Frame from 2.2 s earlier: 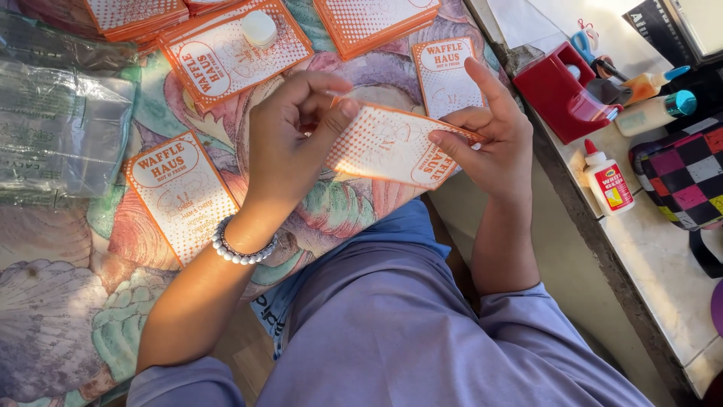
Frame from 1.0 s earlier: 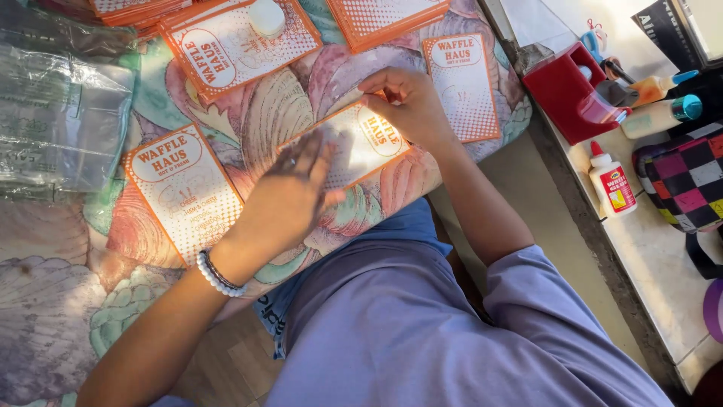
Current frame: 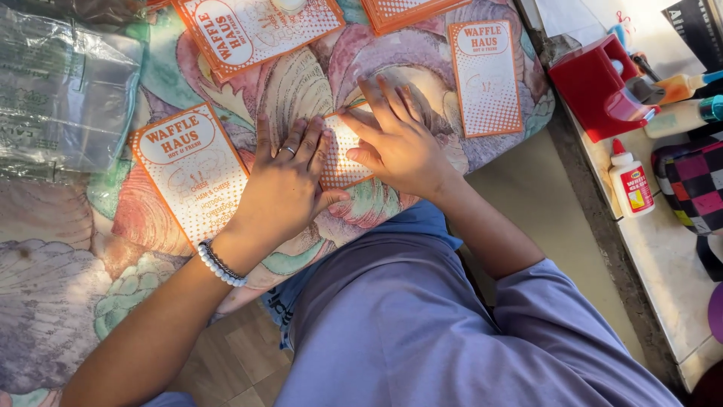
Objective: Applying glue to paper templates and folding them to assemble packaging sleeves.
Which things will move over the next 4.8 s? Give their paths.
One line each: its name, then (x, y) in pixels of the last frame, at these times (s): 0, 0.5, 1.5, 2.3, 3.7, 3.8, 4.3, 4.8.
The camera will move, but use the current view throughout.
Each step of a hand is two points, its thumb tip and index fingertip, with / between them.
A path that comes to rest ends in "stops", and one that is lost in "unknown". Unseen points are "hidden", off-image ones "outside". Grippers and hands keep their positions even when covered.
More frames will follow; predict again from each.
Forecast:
orange and white Waffle Haus paper sleeve: (356, 147) (368, 141) (370, 142) (493, 77) (500, 72) stops
orange and white Waffle Haus paper sleeve template: (195, 175) (195, 175) (195, 175) (211, 184) (248, 176) (248, 174) (281, 160) (356, 125)
left hand: (350, 201)/(326, 133) (344, 194)/(324, 133) (368, 186)/(332, 139) (239, 206)/(176, 182) (290, 235)/(277, 216) (286, 235)/(277, 218) (294, 221)/(300, 207) (347, 185)/(357, 172)
right hand: (351, 148)/(341, 116) (415, 109)/(403, 87) (421, 125)/(426, 90) (522, 91)/(563, 42) (297, 205)/(281, 171) (297, 208)/(283, 168) (338, 192)/(348, 131) (386, 154)/(400, 108)

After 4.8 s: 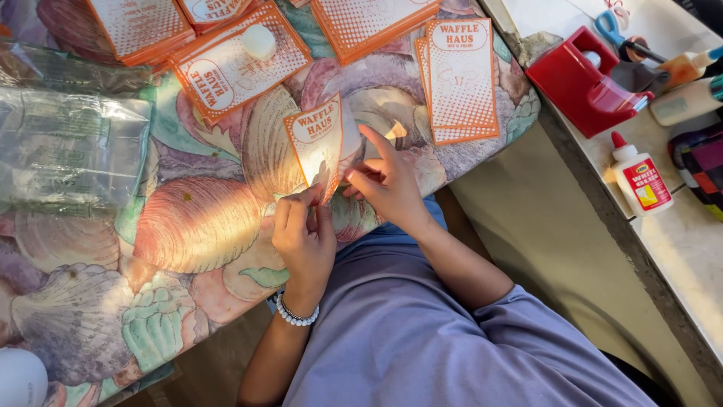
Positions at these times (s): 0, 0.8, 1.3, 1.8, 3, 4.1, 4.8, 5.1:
orange and white Waffle Haus paper sleeve template: (320, 147) (319, 152) (331, 130) (340, 120) (330, 131) (312, 137) stops
white glue bottle with red tip: (641, 180) (641, 180) (641, 180) (635, 174) (485, 166) (349, 197) (384, 165) (359, 191)
left hand: (315, 202)/(318, 190) (306, 199)/(283, 182) (337, 201)/(356, 185) (341, 208)/(361, 173) (328, 197)/(335, 157) (322, 207)/(323, 155) stops
right hand: (348, 171)/(361, 127) (358, 165)/(344, 157) (406, 129)/(400, 99) (600, 178)/(655, 156) (481, 163)/(481, 164) (339, 200)/(354, 174) (375, 163)/(388, 158) (350, 192)/(370, 169)

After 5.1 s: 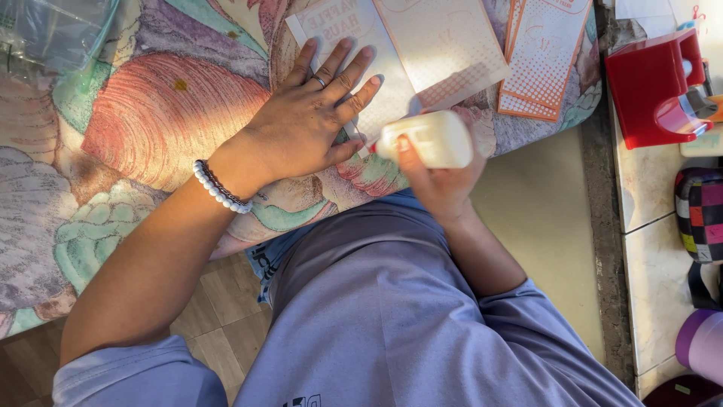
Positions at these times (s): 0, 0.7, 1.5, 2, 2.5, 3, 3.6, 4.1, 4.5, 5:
orange and white Waffle Haus paper sleeve template: (395, 54) (401, 54) (401, 56) (389, 49) (373, 36) (368, 37) (362, 40) stops
white glue bottle with red tip: (425, 141) (485, 112) (494, 101) (604, 118) (615, 118) (518, 111) (422, 132) (416, 140) (446, 118) (501, 78)
left hand: (362, 147)/(382, 81) (363, 145)/(383, 80) (361, 147)/(382, 81) (333, 111)/(365, 64) (352, 110)/(369, 83) (358, 125)/(367, 101) (355, 143)/(359, 108) stops
right hand: (406, 138)/(437, 117) (467, 105)/(476, 103) (474, 94)/(482, 99) (602, 108)/(601, 88) (597, 100)/(593, 96) (480, 101)/(485, 97) (397, 132)/(421, 105) (396, 138)/(424, 113) (426, 120)/(453, 103) (477, 82)/(502, 66)

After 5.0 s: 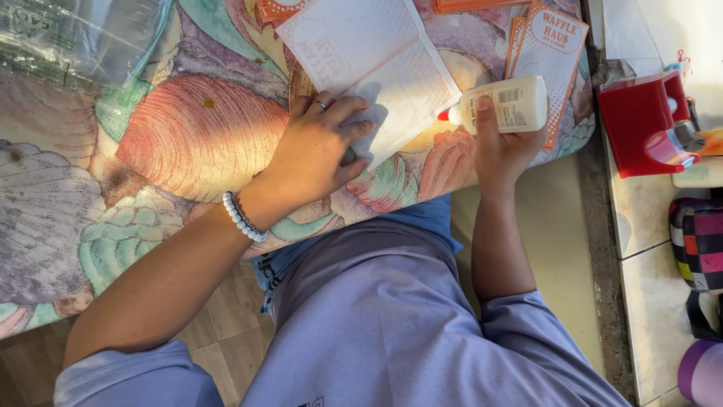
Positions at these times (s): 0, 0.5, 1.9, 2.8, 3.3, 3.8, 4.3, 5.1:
orange and white Waffle Haus paper sleeve template: (371, 70) (371, 73) (374, 72) (428, 87) (442, 91) (485, 163) (504, 197) (474, 214)
white glue bottle with red tip: (499, 106) (517, 91) (533, 79) (661, 215) (665, 219) stops
left hand: (362, 163)/(366, 130) (366, 163)/(370, 123) (365, 162)/(368, 123) (396, 80)/(387, 31) (421, 110)/(417, 72) (453, 170)/(442, 133) (462, 175)/(460, 173) (414, 218)/(407, 216)
right hand: (478, 109)/(501, 96) (498, 84)/(509, 87) (521, 70)/(530, 76) (666, 201)/(687, 226) (682, 200)/outside (495, 156)/(619, 94) (531, 183)/(669, 129) (529, 195)/(671, 118)

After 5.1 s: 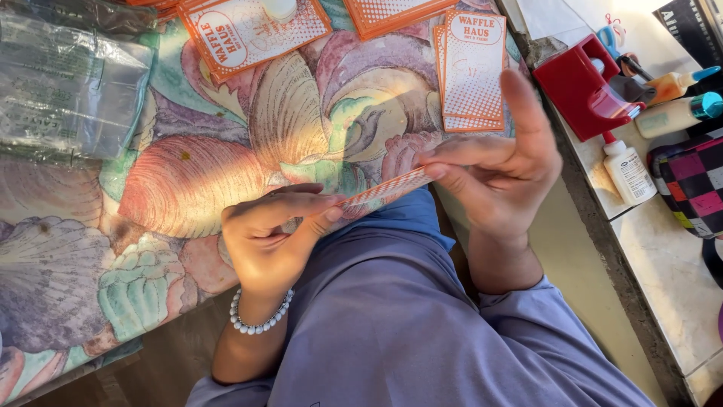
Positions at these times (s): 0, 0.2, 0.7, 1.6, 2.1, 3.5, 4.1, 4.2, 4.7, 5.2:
orange and white Waffle Haus paper sleeve template: (384, 189) (371, 195) (401, 175) (355, 154) (359, 150) (474, 66) (493, 41) (487, 46) (486, 45) (473, 41)
small stack of Waffle Haus sleeves: (441, 68) (441, 68) (441, 68) (441, 68) (441, 68) (477, 85) (481, 43) (477, 45) (473, 47) (464, 42)
left hand: (338, 203)/(330, 202) (365, 225)/(327, 166) (326, 177)/(327, 164) (326, 169)/(321, 149) (332, 183)/(323, 149) (477, 74)/(427, 32) (459, 49)/(444, 4) (457, 53)/(437, 2) (432, 48)/(429, 49) (444, 54)/(434, 31)
right hand: (429, 164)/(515, 71) (384, 184)/(426, 107) (449, 153)/(516, 72) (367, 113)/(361, 99) (373, 128)/(358, 108) (490, 73)/(536, 32) (481, 54)/(503, 20) (471, 60)/(488, 27) (479, 58)/(485, 36) (464, 59)/(487, 24)

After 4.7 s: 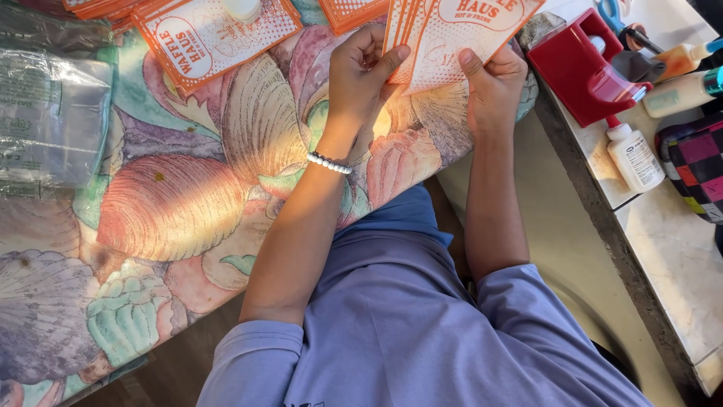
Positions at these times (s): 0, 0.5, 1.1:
orange and white Waffle Haus paper sleeve template: (465, 36) (452, 32) (433, 37)
small stack of Waffle Haus sleeves: (452, 38) (442, 35) (433, 38)
left hand: (407, 45)/(404, 46) (419, 51)/(408, 25) (405, 65)/(400, 49)
right hand: (460, 50)/(465, 24) (443, 52)/(467, 11) (424, 78)/(446, 23)

